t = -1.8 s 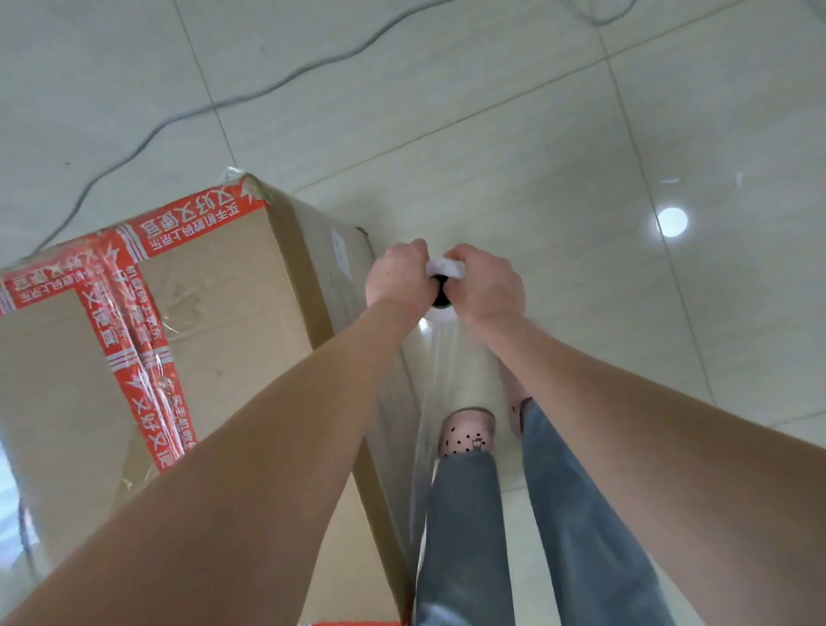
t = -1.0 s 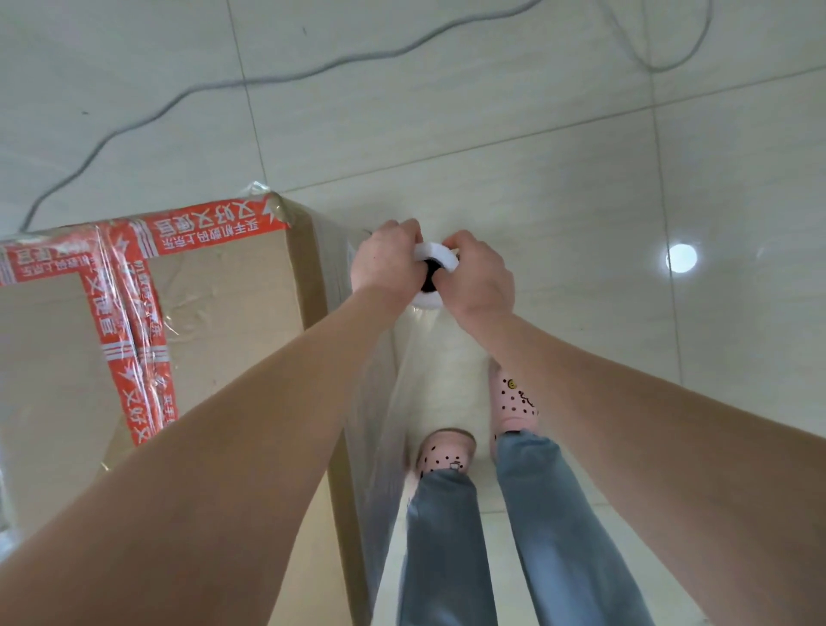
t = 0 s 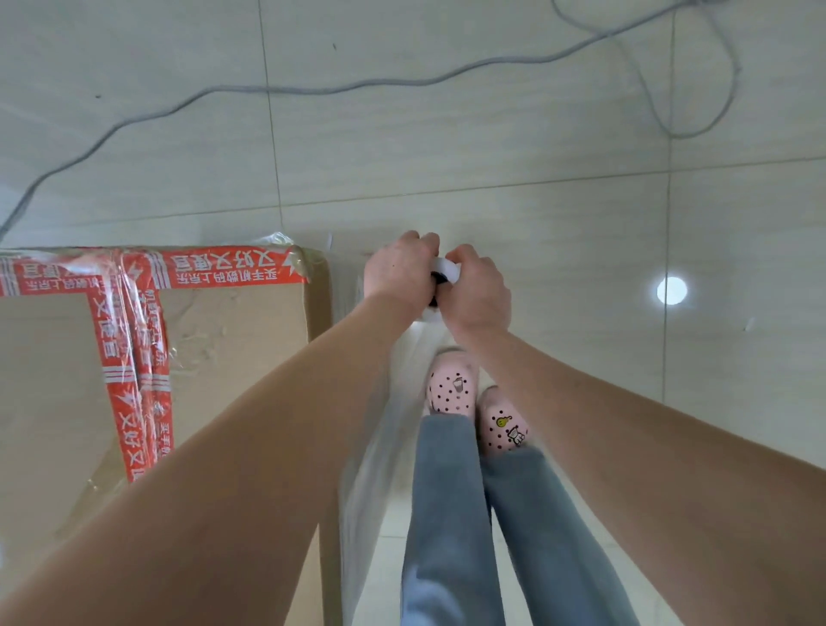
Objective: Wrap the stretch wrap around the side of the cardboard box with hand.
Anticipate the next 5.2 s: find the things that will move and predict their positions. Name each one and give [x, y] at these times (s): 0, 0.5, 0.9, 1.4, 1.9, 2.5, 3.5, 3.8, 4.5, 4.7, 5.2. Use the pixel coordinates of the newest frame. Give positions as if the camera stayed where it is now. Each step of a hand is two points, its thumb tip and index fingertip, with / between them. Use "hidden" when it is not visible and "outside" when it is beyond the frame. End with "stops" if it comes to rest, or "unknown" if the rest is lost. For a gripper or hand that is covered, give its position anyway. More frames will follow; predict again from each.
roll of clear stretch wrap: [439, 287] [404, 225] [400, 222] [347, 180] [345, 183] [333, 162] [291, 133] [275, 133] [227, 138] [222, 139] [213, 122]
left hand: [418, 264]/[423, 254] [386, 223]/[367, 215] [380, 202]/[382, 191] [325, 175]/[318, 168] [328, 178]/[333, 181] [317, 165]/[324, 170] [282, 139]/[278, 154] [260, 133]/[261, 134] [213, 139]/[208, 144] [198, 134]/[214, 124] [180, 118]/[191, 117]
right hand: [449, 278]/[447, 261] [413, 223]/[431, 207] [409, 216]/[414, 200] [356, 182]/[367, 169] [347, 183]/[352, 168] [345, 155]/[330, 148] [290, 121]/[306, 104] [273, 122]/[280, 109] [228, 129]/[233, 113] [215, 117]/[208, 108] [212, 103]/[208, 104]

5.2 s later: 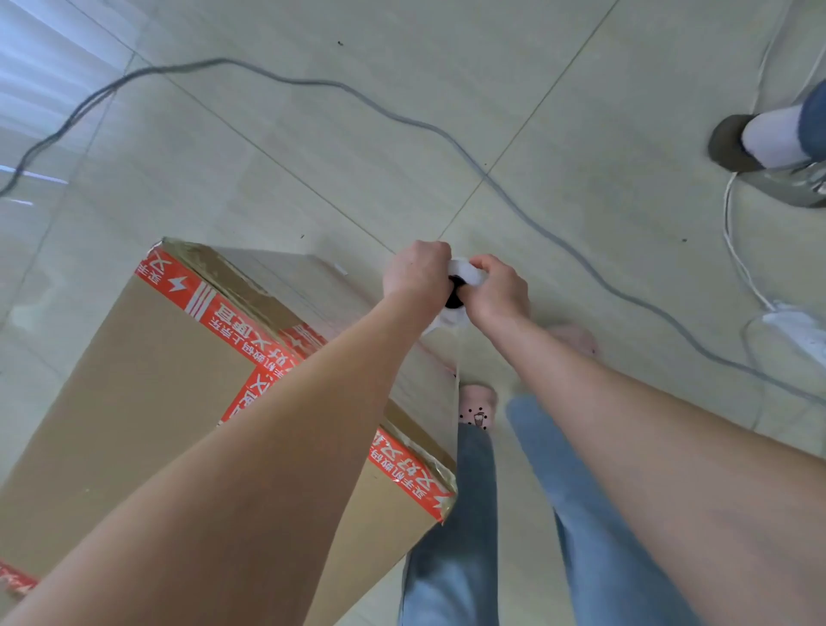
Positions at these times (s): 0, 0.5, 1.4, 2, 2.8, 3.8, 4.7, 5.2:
roll of clear stretch wrap: [456, 290] [423, 253] [371, 197] [336, 199] [287, 187] [237, 175] [165, 197] [156, 199]
left hand: [435, 269]/[439, 260] [406, 255]/[400, 262] [349, 204]/[351, 206] [318, 209]/[320, 216] [267, 194]/[271, 207] [216, 183]/[214, 181] [160, 211]/[165, 222] [151, 223]/[151, 220]
right hand: [471, 285]/[463, 270] [427, 254]/[444, 242] [380, 191]/[370, 177] [338, 185]/[333, 180] [291, 178]/[301, 162] [231, 160]/[239, 150] [138, 182]/[174, 159] [144, 190]/[151, 182]

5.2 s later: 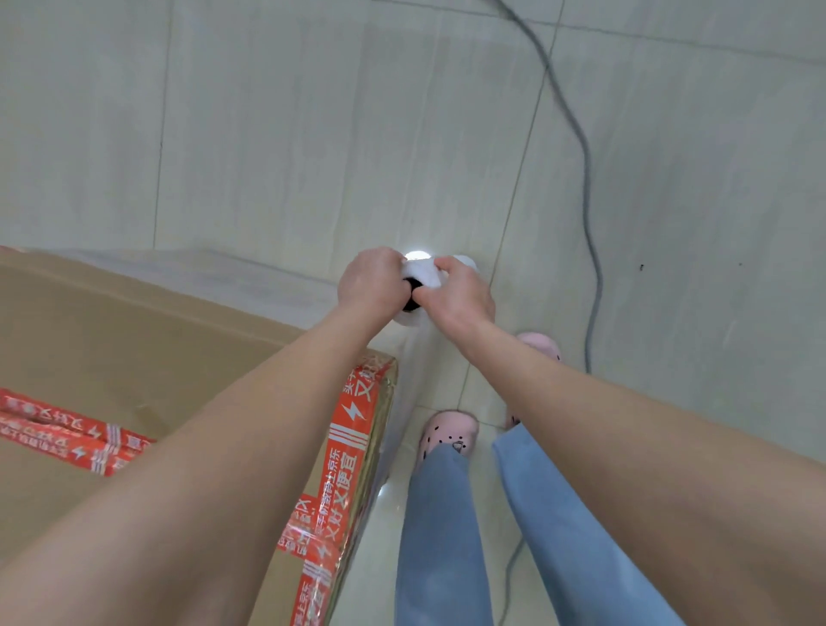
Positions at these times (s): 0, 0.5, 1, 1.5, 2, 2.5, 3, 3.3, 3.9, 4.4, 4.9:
roll of clear stretch wrap: [419, 287] [373, 259] [378, 258] [324, 230] [284, 225] [274, 210] [212, 201] [213, 201] [151, 203] [155, 200] [122, 202]
left hand: [392, 285]/[395, 289] [351, 262]/[355, 257] [351, 251]/[355, 237] [309, 236]/[313, 248] [269, 230]/[271, 220] [247, 220]/[260, 203] [211, 220]/[216, 231] [195, 212]/[206, 192] [152, 216]/[157, 220] [138, 206]/[127, 205] [101, 214]/[106, 220]
right hand: [423, 289]/[434, 265] [379, 259]/[387, 250] [385, 263]/[382, 264] [321, 212]/[341, 193] [286, 218]/[285, 213] [262, 215]/[280, 187] [196, 191]/[218, 168] [200, 200]/[212, 181] [141, 182]/[146, 184] [143, 183]/[151, 180] [110, 191]/[112, 176]

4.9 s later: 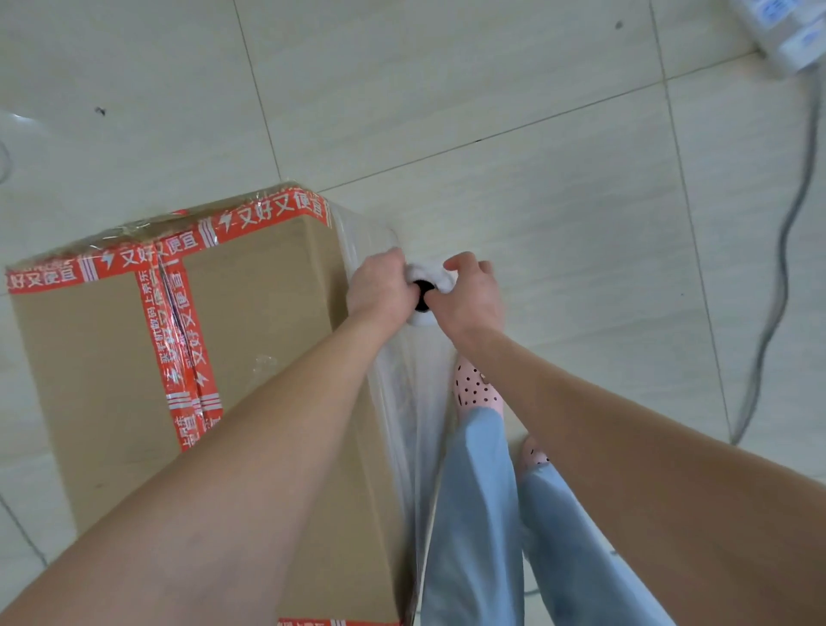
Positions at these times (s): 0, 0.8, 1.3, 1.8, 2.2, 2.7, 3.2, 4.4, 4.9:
roll of clear stretch wrap: [426, 293] [409, 246] [411, 222] [401, 175] [400, 151] [363, 125] [342, 114] [303, 79] [258, 91]
left hand: [404, 275]/[398, 273] [389, 238]/[382, 239] [392, 208]/[399, 196] [384, 166]/[378, 169] [377, 139]/[381, 125] [344, 126]/[334, 125] [316, 102]/[318, 100] [287, 87]/[279, 85] [251, 106]/[240, 106]
right hand: [433, 292]/[445, 266] [418, 239]/[433, 215] [414, 219]/[433, 206] [416, 162]/[408, 140] [406, 142]/[408, 126] [370, 116]/[379, 98] [350, 91]/[336, 79] [310, 62]/[302, 61] [262, 65]/[239, 69]

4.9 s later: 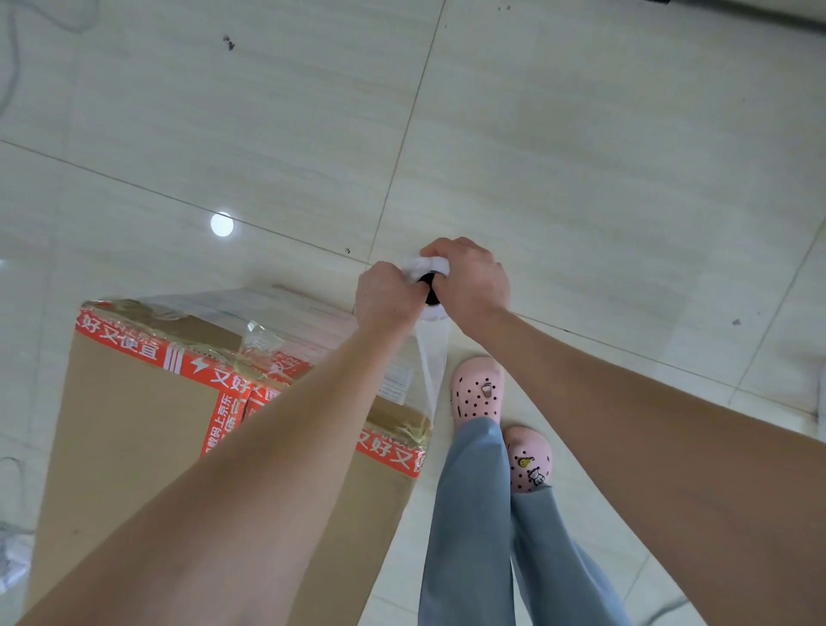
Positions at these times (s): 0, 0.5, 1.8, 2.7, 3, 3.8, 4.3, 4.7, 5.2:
roll of clear stretch wrap: [430, 287] [429, 276] [395, 219] [296, 218] [295, 218] [253, 199] [233, 189] [210, 194] [183, 185]
left hand: [412, 284]/[406, 297] [409, 263]/[411, 260] [368, 206]/[369, 202] [290, 226]/[285, 241] [287, 227]/[279, 240] [241, 208]/[233, 219] [219, 200]/[214, 205] [199, 195]/[194, 197] [176, 197]/[158, 200]
right hand: [448, 274]/[423, 250] [445, 268]/[436, 240] [396, 206]/[393, 190] [304, 196]/[288, 185] [301, 197]/[285, 182] [248, 188]/[260, 168] [227, 172]/[209, 170] [202, 180]/[207, 165] [177, 167]/[172, 153]

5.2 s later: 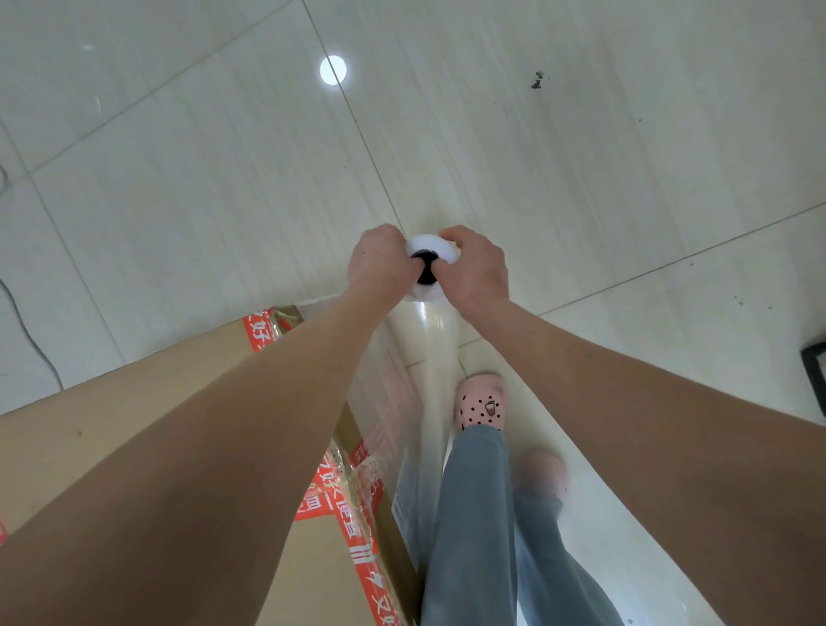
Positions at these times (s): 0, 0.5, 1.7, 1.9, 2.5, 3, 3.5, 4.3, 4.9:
roll of clear stretch wrap: [427, 266] [424, 268] [312, 251] [310, 260] [319, 261] [297, 241] [286, 221] [230, 217] [222, 212]
left hand: [409, 259]/[398, 262] [408, 259]/[408, 265] [295, 252]/[299, 256] [292, 254]/[298, 250] [296, 260]/[303, 255] [285, 245]/[275, 257] [261, 215]/[264, 213] [218, 223]/[214, 228] [202, 216]/[201, 204]
right hand: [440, 258]/[443, 227] [435, 270]/[429, 263] [317, 243]/[321, 215] [310, 246]/[333, 230] [315, 249]/[331, 239] [295, 226]/[306, 202] [284, 205]/[274, 191] [224, 202]/[223, 178] [215, 197]/[216, 183]

